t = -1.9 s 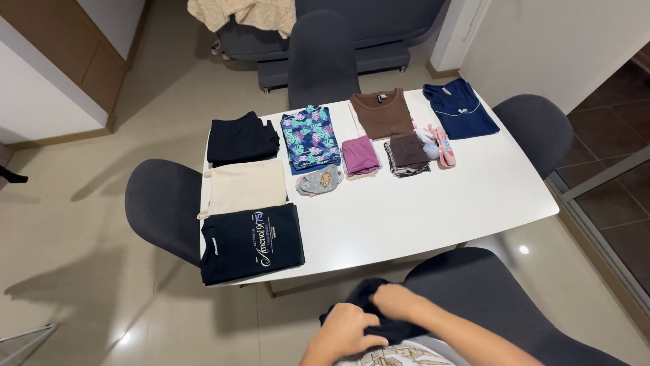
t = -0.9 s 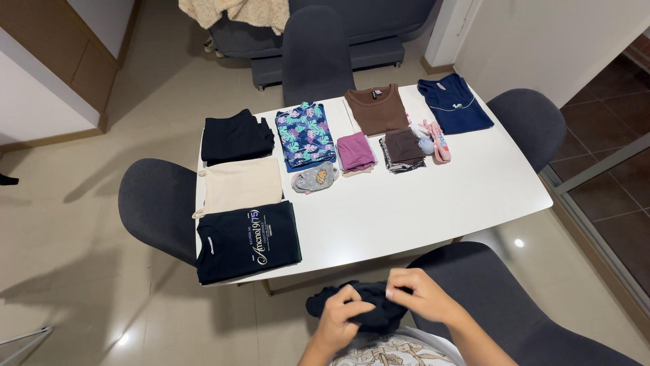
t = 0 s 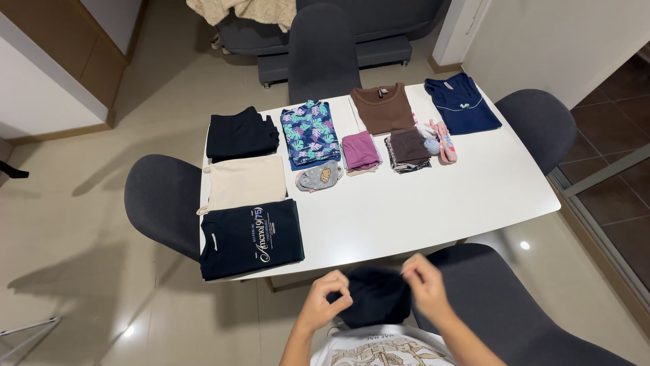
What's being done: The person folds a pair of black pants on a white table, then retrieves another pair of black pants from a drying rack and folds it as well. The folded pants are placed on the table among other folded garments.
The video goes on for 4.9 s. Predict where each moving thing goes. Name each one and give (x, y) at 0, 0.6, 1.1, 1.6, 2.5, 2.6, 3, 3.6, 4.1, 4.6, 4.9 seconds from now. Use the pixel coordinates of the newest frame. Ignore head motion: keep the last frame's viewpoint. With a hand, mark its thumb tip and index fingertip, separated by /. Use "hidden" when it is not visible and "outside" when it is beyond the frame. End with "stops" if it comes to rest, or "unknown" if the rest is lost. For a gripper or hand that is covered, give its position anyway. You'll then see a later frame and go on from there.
black drawstring pants: (374, 297) (370, 304) (369, 296) (368, 300) (370, 310) (372, 311) (376, 310) (371, 296) (375, 295) (365, 297) (367, 296)
left hand: (353, 297)/(346, 303) (357, 313)/(354, 283) (345, 286)/(348, 276) (365, 301)/(368, 292) (358, 318)/(367, 277) (375, 310)/(375, 282) (365, 288)/(372, 282) (330, 286)/(341, 275) (356, 296)/(358, 281) (353, 294)/(356, 282) (366, 300)/(367, 288)
right hand: (406, 269)/(407, 280) (390, 299)/(389, 307) (390, 297)/(401, 306) (380, 306)/(380, 310) (388, 292)/(396, 299) (384, 295)/(395, 302) (390, 279)/(398, 294) (404, 272)/(406, 279) (397, 272)/(399, 260) (381, 306)/(377, 307) (360, 302)/(363, 305)

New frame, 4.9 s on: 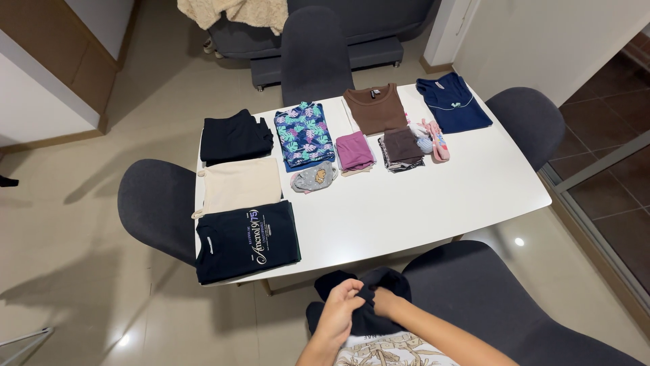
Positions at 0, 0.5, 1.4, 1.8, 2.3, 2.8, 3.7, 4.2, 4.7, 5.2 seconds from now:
black drawstring pants: (366, 298) (369, 291) (375, 283) (367, 291) (369, 294) (384, 294) (375, 305) (366, 302) (369, 302) (371, 296)
left hand: (364, 302)/(364, 290) (364, 304)/(367, 291) (398, 333)/(400, 324) (345, 298)/(344, 290) (314, 293)/(322, 279) (369, 305)/(371, 282) (356, 289)/(360, 293) (362, 275)/(357, 280) (355, 280)/(351, 282) (389, 314)/(397, 302)
right hand: (359, 304)/(361, 307) (365, 297)/(369, 298) (379, 277)/(386, 277) (385, 273)/(390, 268) (429, 257)/(437, 252) (424, 268)/(435, 261) (408, 265)/(429, 268) (374, 290)/(368, 277) (381, 290)/(379, 292) (382, 322)/(381, 319)

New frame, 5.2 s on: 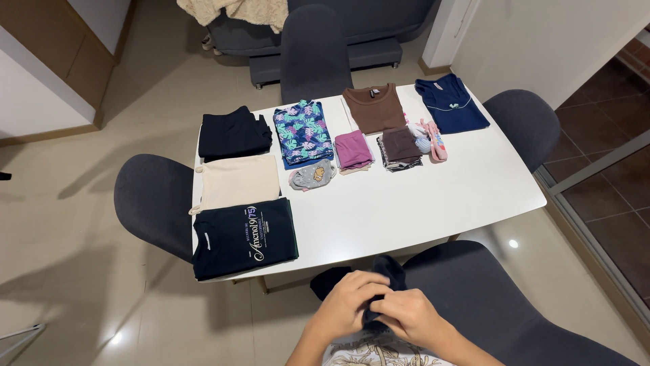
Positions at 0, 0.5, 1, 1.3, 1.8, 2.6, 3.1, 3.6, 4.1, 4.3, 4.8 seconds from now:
black drawstring pants: (366, 289) (366, 300) (359, 289) (362, 276) (365, 279) (336, 267) (354, 293) (346, 286) (324, 298) (336, 307) (344, 318)
left hand: (383, 306)/(391, 295) (329, 283)/(339, 289) (301, 275)/(314, 271) (317, 272)/(296, 268) (372, 282)/(364, 221) (295, 209)/(293, 209) (352, 290)/(343, 239) (343, 261)/(330, 268) (271, 281)/(268, 285) (312, 320)/(305, 262) (319, 274)/(325, 268)
right hand: (376, 313)/(375, 311) (391, 333)/(407, 318) (395, 285)/(419, 282) (403, 249)/(416, 254) (384, 253)/(398, 255) (370, 277)/(365, 274) (349, 254)/(344, 253) (376, 284)/(380, 277) (370, 269)/(359, 271) (335, 285)/(326, 287) (364, 339)/(343, 286)

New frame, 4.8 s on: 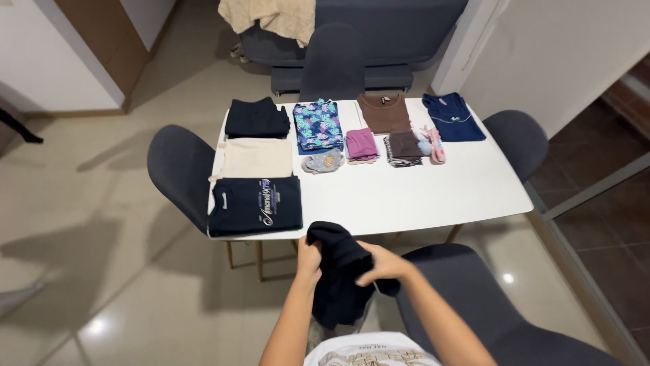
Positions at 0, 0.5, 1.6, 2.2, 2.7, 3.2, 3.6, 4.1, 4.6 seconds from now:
black drawstring pants: (341, 274) (379, 319) (309, 299) (339, 292) (341, 308) (330, 311) (335, 306) (335, 309) outside
left hand: (322, 239)/(328, 234) (365, 281)/(356, 252) (246, 274)/(253, 283) (248, 249)/(254, 254) (270, 241)/(260, 243) (232, 277)/(231, 278) (243, 278)/(236, 272) (234, 282)/(228, 272) outside/(230, 343)
right hand: (358, 287)/(344, 244) (366, 273)/(363, 269) (374, 247)/(360, 238) (402, 230)/(398, 226) (431, 256)/(416, 258) (409, 258)/(426, 257) (412, 250)/(426, 248) (442, 240)/(455, 236) (476, 305)/(484, 292)

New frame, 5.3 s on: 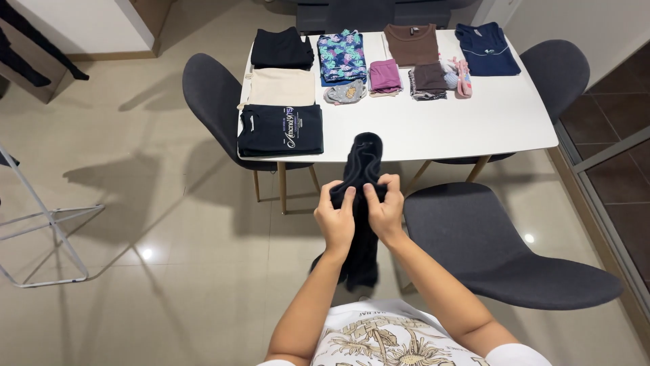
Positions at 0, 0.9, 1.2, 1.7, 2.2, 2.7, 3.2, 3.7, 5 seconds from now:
black drawstring pants: (362, 208) (360, 216) (357, 216) (350, 223) (349, 195) (364, 205) (366, 216) (357, 205) (333, 192)
left hand: (353, 188)/(346, 185) (350, 182)/(349, 175) (310, 171)/(309, 165) (292, 193)/(276, 186) (284, 163)/(275, 168) (359, 171)/(340, 165) (372, 175)/(366, 163) (346, 176)/(344, 169) (281, 141)/(291, 134)
right hand: (368, 183)/(379, 186) (369, 188)/(380, 173) (398, 176)/(399, 166) (427, 177)/(434, 173) (421, 153)/(424, 155) (377, 172)/(382, 175) (382, 179)/(376, 168) (388, 186)/(403, 160) (396, 183)/(387, 198)

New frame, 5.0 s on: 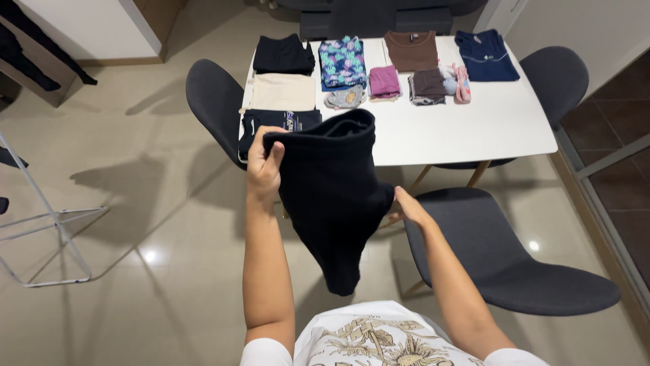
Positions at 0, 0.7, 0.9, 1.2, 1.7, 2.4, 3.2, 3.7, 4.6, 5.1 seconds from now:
black drawstring pants: (331, 195) (318, 205) (318, 212) (319, 214) (323, 196) (328, 199) (363, 315) (379, 324) (463, 224) (289, 191)
left hand: (278, 143)/(288, 136) (279, 155)/(288, 148) (264, 156)/(274, 152) (239, 160)/(250, 151) (243, 152)/(252, 144) (274, 189)/(268, 168) (320, 344)/(337, 335) (362, 326)/(358, 313) (472, 211)/(468, 187) (166, 115)/(170, 115)
right hand: (394, 188)/(386, 203) (371, 199)/(359, 202) (380, 203)/(374, 204) (386, 213)/(385, 193) (386, 195)/(386, 185) (398, 190)/(398, 186) (409, 320)/(414, 314) (410, 317)/(410, 312) (384, 232)/(394, 213) (435, 267)/(416, 257)

